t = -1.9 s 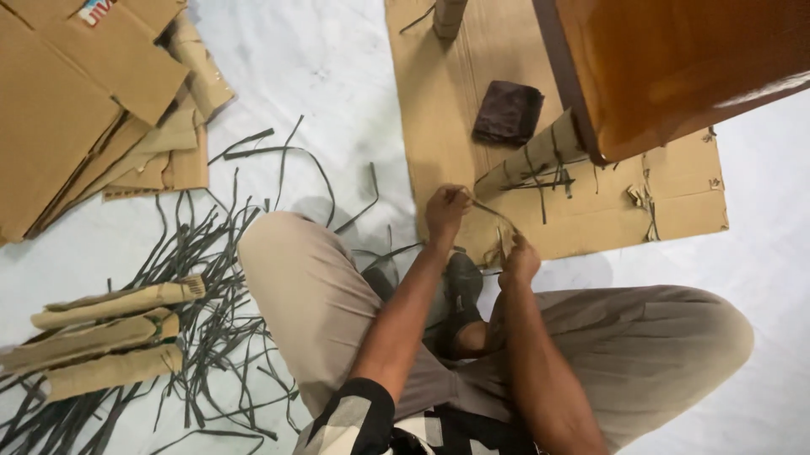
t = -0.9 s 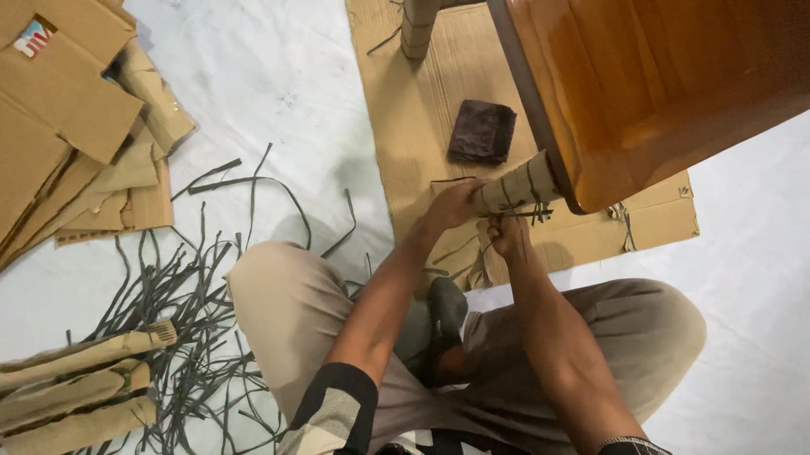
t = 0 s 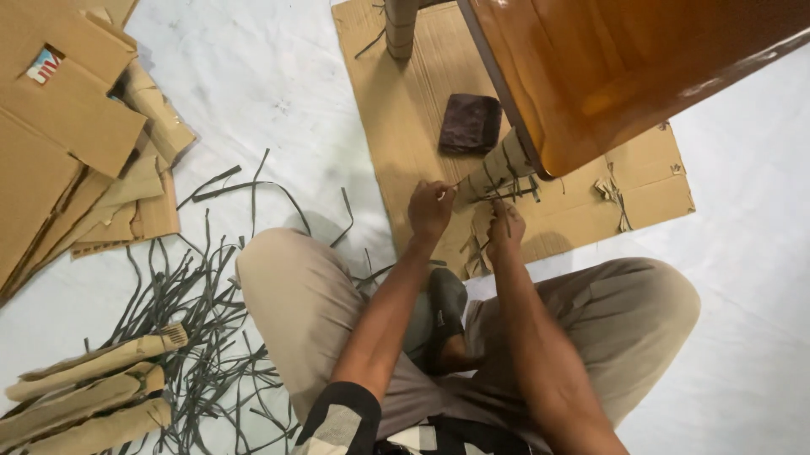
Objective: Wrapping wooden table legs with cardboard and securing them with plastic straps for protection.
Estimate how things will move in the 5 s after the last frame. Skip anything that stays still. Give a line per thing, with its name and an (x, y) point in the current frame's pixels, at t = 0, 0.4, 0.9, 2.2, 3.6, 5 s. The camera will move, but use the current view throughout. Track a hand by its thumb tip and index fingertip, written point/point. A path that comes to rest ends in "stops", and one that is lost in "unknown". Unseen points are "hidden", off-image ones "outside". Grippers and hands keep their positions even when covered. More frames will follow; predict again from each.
short black plastic strap: (473, 193) (470, 194) (462, 197) (458, 211) stops
left hand: (454, 190)/(450, 192) (451, 193)/(449, 197) (451, 208)/(450, 205) (460, 216)/(456, 215) (456, 202)/(452, 204) (451, 212)/(447, 214)
right hand: (499, 201)/(495, 208) (492, 204)/(493, 213) (475, 214)/(476, 222) (466, 219)/(464, 223) (467, 220)/(468, 221) (479, 220)/(478, 219)

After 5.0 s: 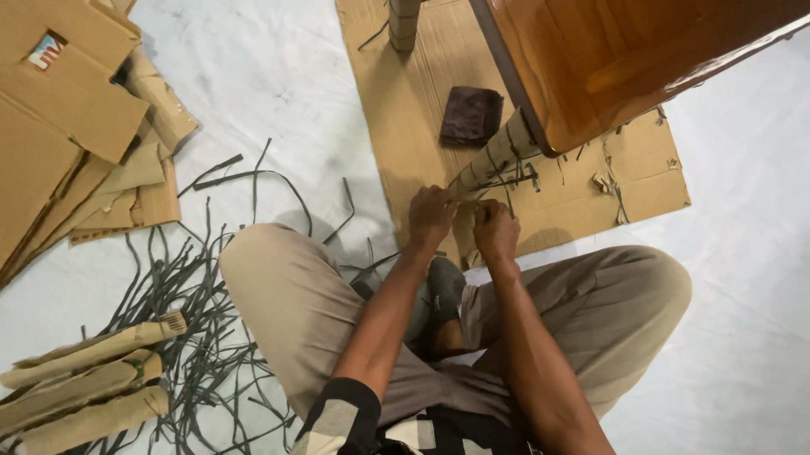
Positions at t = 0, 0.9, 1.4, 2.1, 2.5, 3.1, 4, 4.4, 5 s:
left hand: (455, 202)/(451, 205) (452, 181)/(453, 181) (457, 210)/(456, 212) (462, 215)/(463, 207) (460, 216)/(464, 210) (452, 208)/(454, 205) (456, 196)/(452, 198) (463, 197)/(460, 206) (461, 202)/(458, 199)

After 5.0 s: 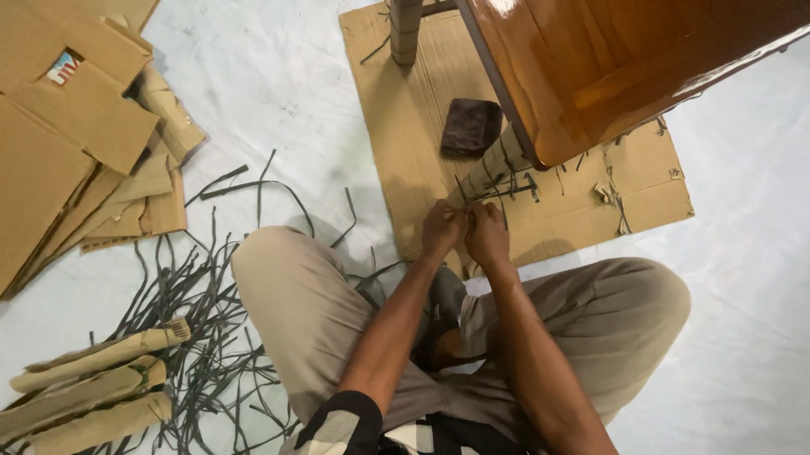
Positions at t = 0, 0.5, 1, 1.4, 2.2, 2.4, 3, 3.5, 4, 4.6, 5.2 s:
short black plastic strap: (464, 207) (465, 210) (467, 213) (465, 213) (472, 210) (474, 214) (442, 236) (394, 259) (331, 273) hidden hidden
left hand: (461, 213)/(458, 210) (461, 219)/(462, 213) (461, 218)/(463, 214) (457, 212)/(457, 214) (462, 214)/(459, 212) (465, 226)/(462, 219) (432, 234)/(431, 231) (385, 243)/(385, 238) (312, 277)/(311, 273) (257, 332)/(229, 352) (266, 283)/(258, 272)
right hand: (472, 216)/(467, 213) (474, 218)/(475, 219) (481, 217)/(484, 219) (476, 222)/(473, 226) (494, 201)/(485, 209) (506, 196)/(491, 202) (464, 220)/(454, 227) (403, 239)/(399, 248) (353, 270)/(354, 274) (338, 269)/(339, 277) (343, 261)/(346, 266)

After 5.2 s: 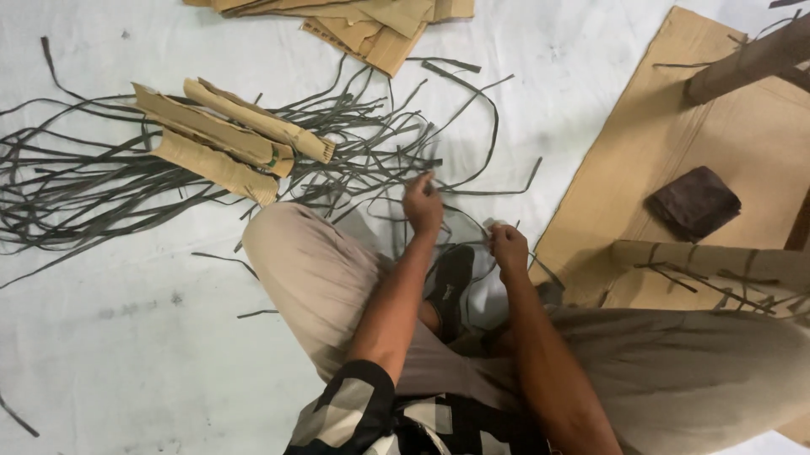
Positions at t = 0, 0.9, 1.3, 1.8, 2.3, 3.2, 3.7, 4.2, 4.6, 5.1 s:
black plastic strap: hidden (452, 212) (457, 201) (503, 198) (551, 216) (642, 289) (632, 300) (630, 271) (628, 282) (611, 291)
left hand: (430, 188)/(433, 175) (453, 209)/(447, 204) (463, 181)/(460, 181) (492, 172)/(489, 170) (553, 200)/(545, 199) (622, 266)/(638, 255) (632, 282)/(664, 268) (628, 251)/(634, 251) (623, 269)/(612, 273) (600, 294)/(597, 293)
right hand: (494, 226)/(490, 231) (504, 228)/(497, 233) (506, 223)/(500, 227) (524, 207)/(512, 211) (562, 232)/(554, 235) (644, 319)/(634, 325) (624, 315)/(624, 321) (626, 309)/(624, 317) (630, 310)/(623, 307) (603, 310)/(596, 313)

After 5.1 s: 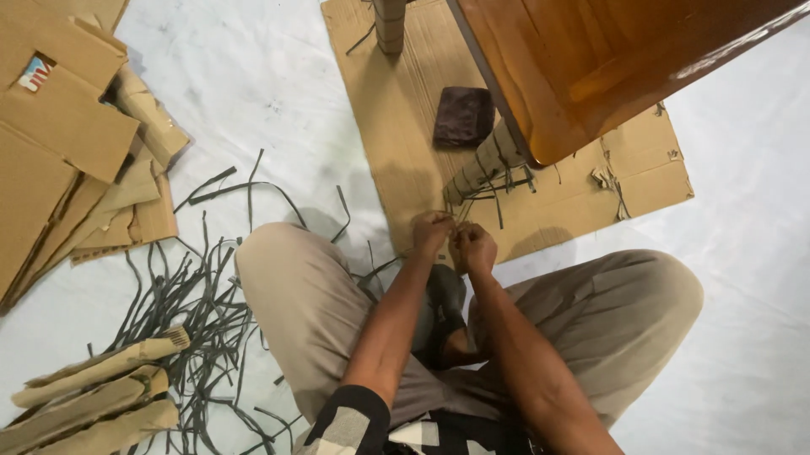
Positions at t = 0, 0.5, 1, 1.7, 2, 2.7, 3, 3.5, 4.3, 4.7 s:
left hand: (453, 220)/(452, 220) (456, 227)/(452, 223) (452, 231)/(457, 225) (450, 217)/(446, 219) (442, 207)/(448, 211) (454, 225)/(454, 217) (440, 225)/(446, 218) (437, 210)/(437, 209) (447, 223)/(444, 221) (456, 228)/(453, 227)
right hand: (461, 231)/(462, 236) (457, 243)/(453, 244) (461, 221)/(461, 220) (461, 223)/(458, 221) (460, 221)/(458, 219) (462, 224)/(462, 225) (458, 226)/(458, 224) (469, 219)/(475, 221) (461, 229)/(463, 230) (462, 232)/(463, 231)

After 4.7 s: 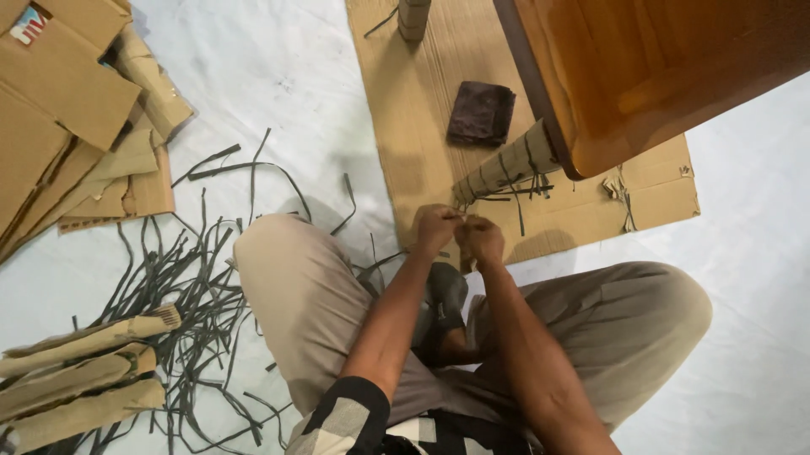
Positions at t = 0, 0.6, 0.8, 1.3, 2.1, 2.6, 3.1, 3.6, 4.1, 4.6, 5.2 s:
left hand: (462, 220)/(459, 219) (458, 216)/(459, 211) (451, 220)/(457, 218) (452, 209)/(455, 211) (456, 208)/(456, 218) (459, 211)/(459, 215) (453, 221)/(459, 209) (459, 212)/(458, 208) (456, 207)/(456, 208) (456, 206)/(456, 206) (449, 192)/(447, 189)
right hand: (469, 225)/(469, 224) (475, 212)/(473, 213) (472, 216)/(470, 212) (469, 219)/(468, 216) (472, 212)/(477, 216) (466, 217)/(468, 215) (468, 218)/(470, 214) (469, 217)/(472, 220) (470, 215)/(469, 219) (467, 215)/(465, 221) (514, 207)/(504, 211)

